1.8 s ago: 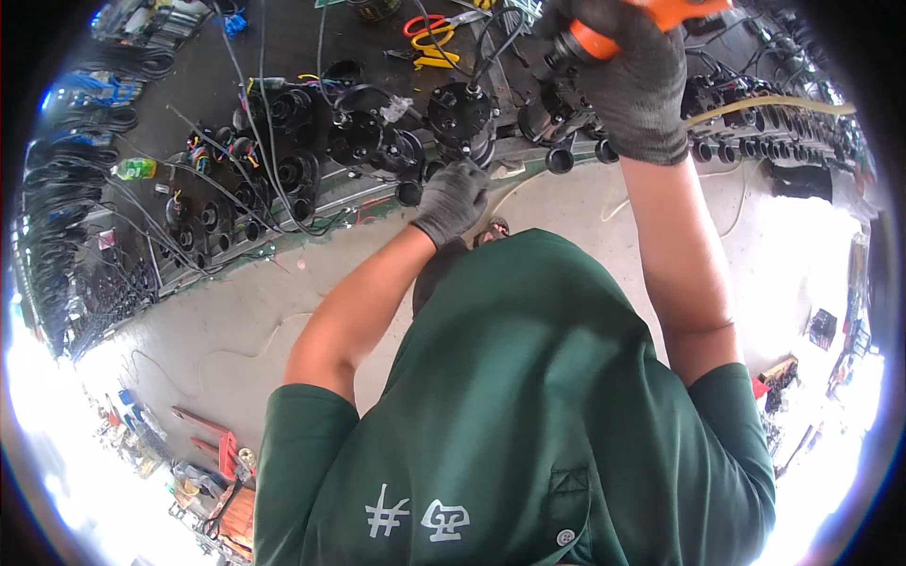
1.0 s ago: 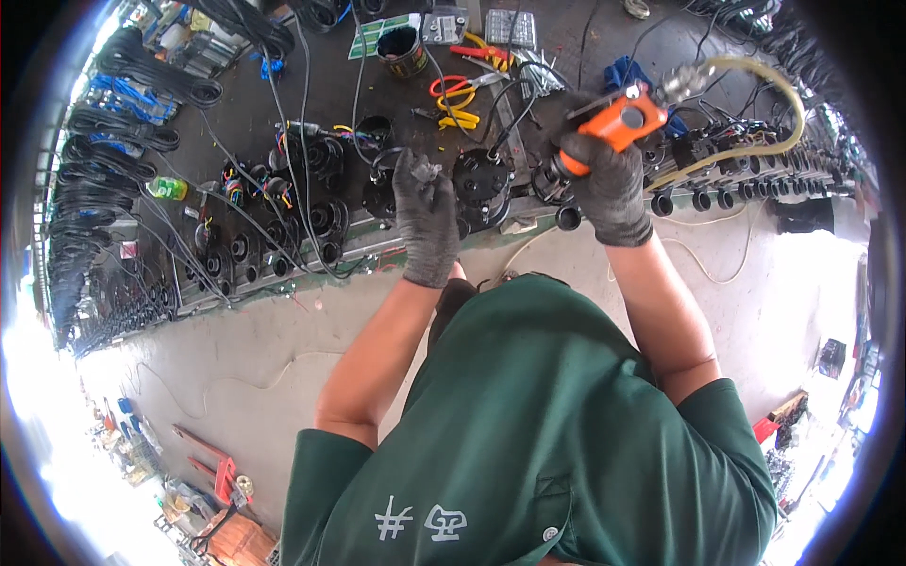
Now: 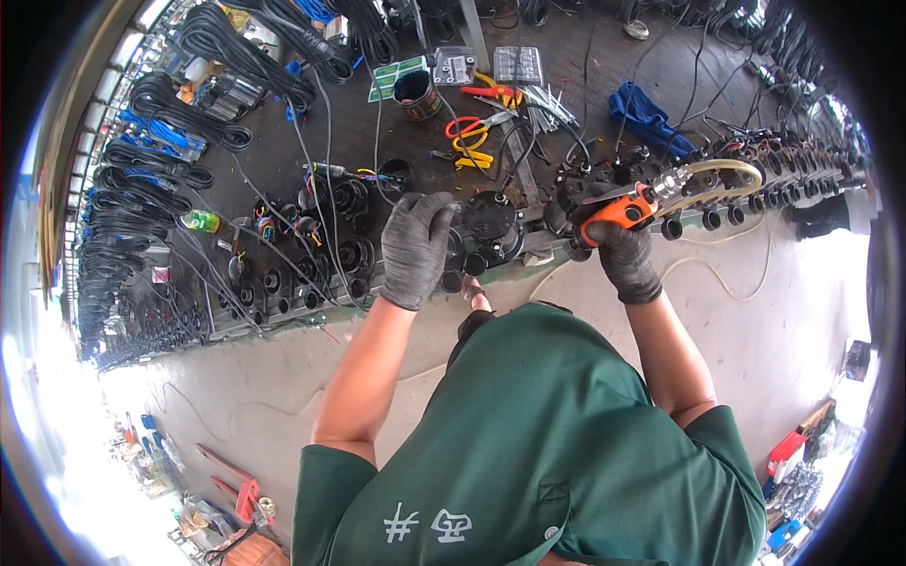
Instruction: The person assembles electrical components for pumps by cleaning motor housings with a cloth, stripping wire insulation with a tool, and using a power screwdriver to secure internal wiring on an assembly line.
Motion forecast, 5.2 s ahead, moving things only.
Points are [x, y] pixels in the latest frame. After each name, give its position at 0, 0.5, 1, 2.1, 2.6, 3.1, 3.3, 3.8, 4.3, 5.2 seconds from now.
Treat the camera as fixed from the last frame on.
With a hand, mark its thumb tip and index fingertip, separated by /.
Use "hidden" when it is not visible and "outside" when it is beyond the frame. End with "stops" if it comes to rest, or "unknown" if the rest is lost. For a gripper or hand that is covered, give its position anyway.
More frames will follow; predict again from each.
orange pneumatic screwdriver: [620, 214] [566, 152] [463, 121] [449, 156] [444, 144] [429, 150] [464, 129] [545, 139] [511, 129] [521, 126]
left hand: [450, 211]/[446, 197] [457, 200]/[454, 192] [467, 198]/[454, 187] [475, 206]/[466, 191] [466, 222]/[464, 211] [463, 221]/[462, 210] [463, 203]/[461, 192] [518, 209]/[514, 194] [515, 206]/[512, 187] [538, 233]/[539, 216]
right hand: [596, 229]/[594, 194] [508, 193]/[517, 150] [431, 169]/[424, 122] [431, 201]/[413, 164] [420, 189]/[410, 161] [416, 197]/[398, 162] [429, 165]/[419, 127] [516, 165]/[516, 131] [492, 170]/[497, 139] [499, 166]/[498, 133]

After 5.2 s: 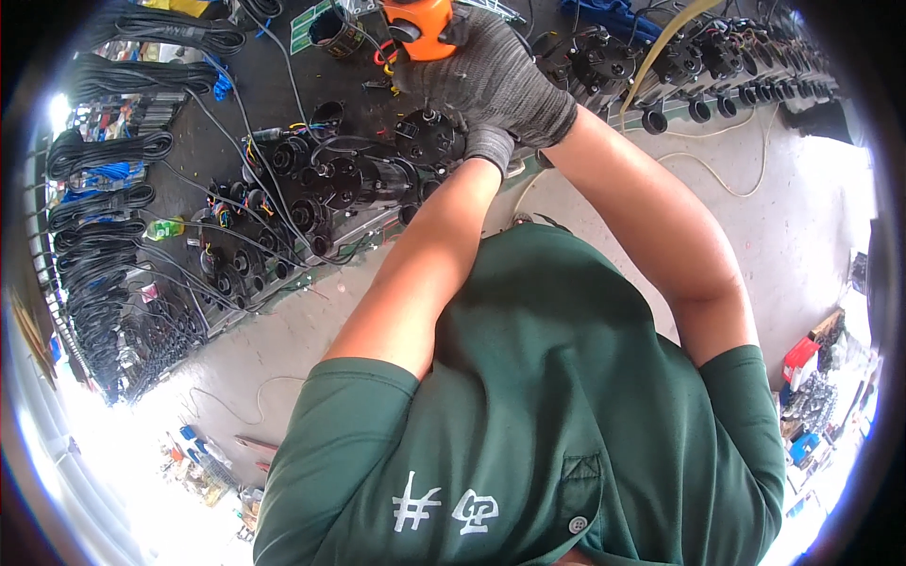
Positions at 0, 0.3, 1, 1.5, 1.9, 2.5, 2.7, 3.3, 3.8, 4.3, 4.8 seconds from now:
orange pneumatic screwdriver: [419, 25] [407, 38] [397, 35] [391, 37] [389, 36] [383, 23] outside [615, 150] [594, 158] [608, 163] [608, 163]
thin metal rod tool: hidden hidden hidden hidden hidden hidden hidden [409, 163] [386, 226] [387, 280] [312, 409]
left hand: [501, 143]/[500, 125] [507, 139]/[507, 122] [510, 139]/[510, 122] [511, 137]/[512, 121] [514, 145]/[517, 129] [453, 112]/[440, 97] [453, 107]/[449, 104] [361, 150]/[378, 148] [342, 232]/[360, 229] [365, 284]/[372, 275] [298, 428]/[296, 407]
right hand: [400, 80]/[393, 42] [397, 90]/[383, 46] [406, 25]/[373, 31] [406, 25]/[374, 31] [394, 45]/[366, 40] [375, 86]/[376, 48] [458, 13]/outside [601, 146]/[611, 135] [577, 154]/[582, 148] [570, 180]/[561, 181] [337, 413]/[357, 404]

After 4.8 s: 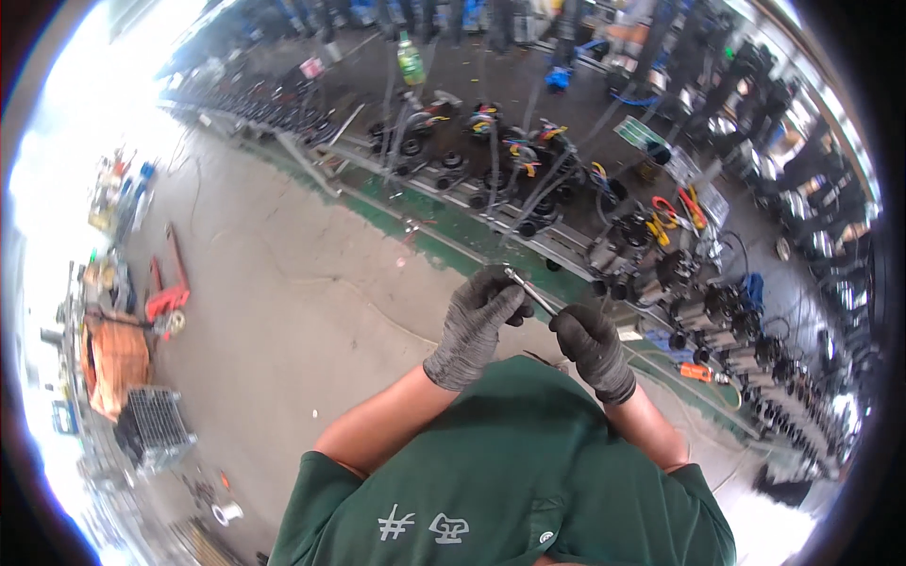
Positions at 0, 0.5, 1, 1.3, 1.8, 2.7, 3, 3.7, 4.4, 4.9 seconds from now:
thin metal rod tool: [538, 297] [357, 331] [299, 294] [283, 240] [256, 225] [291, 240] [322, 247] [524, 426] [626, 553] outside
left hand: [518, 292]/[524, 280] [330, 323]/[336, 326] [266, 318]/[268, 320] [232, 277]/[235, 278] [235, 222]/[237, 217] [280, 233]/[289, 234] [316, 238]/[324, 237] [518, 404]/[533, 398] [636, 546]/[641, 547] outside
right hand: [562, 321]/[555, 334] [381, 352]/[388, 349] [316, 312]/[326, 308] [301, 257]/[306, 259] [268, 229]/[274, 234] [291, 250]/[299, 247] [320, 259]/[328, 259] [504, 446]/[505, 449] [613, 558]/[615, 554] outside

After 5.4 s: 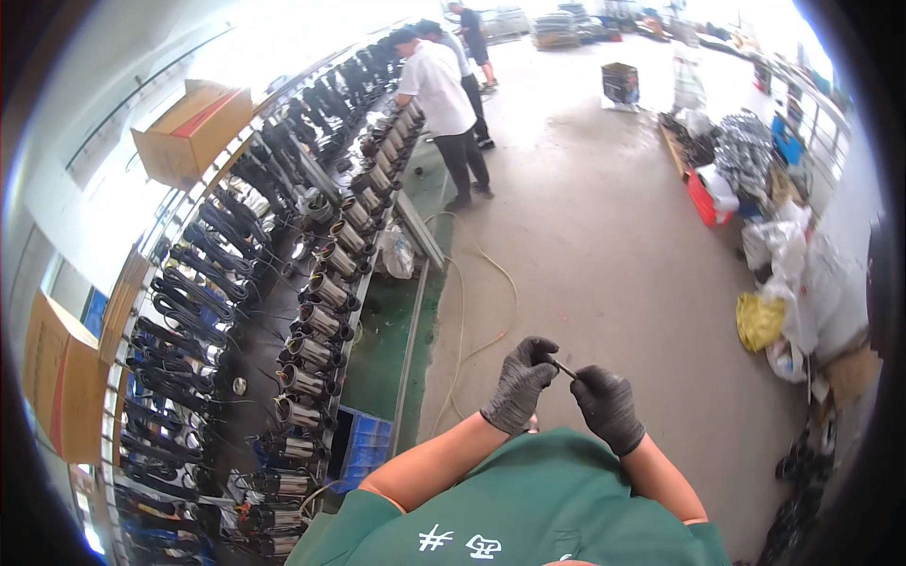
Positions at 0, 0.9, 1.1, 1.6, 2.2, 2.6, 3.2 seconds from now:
thin metal rod tool: [565, 369] [520, 175] [528, 144] [535, 111] [538, 75] [537, 68] [526, 39]
left hand: [554, 366]/[555, 347] [512, 174]/[512, 170] [522, 143]/[520, 139] [529, 112]/[526, 109] [533, 76]/[533, 74] [533, 66]/[533, 64] [512, 47]/[511, 48]
right hand: [578, 381]/[581, 377] [526, 178]/[526, 183] [535, 147]/[535, 150] [540, 112]/[542, 116] [541, 75]/[541, 78] [541, 69]/[540, 71] [528, 39]/[527, 42]

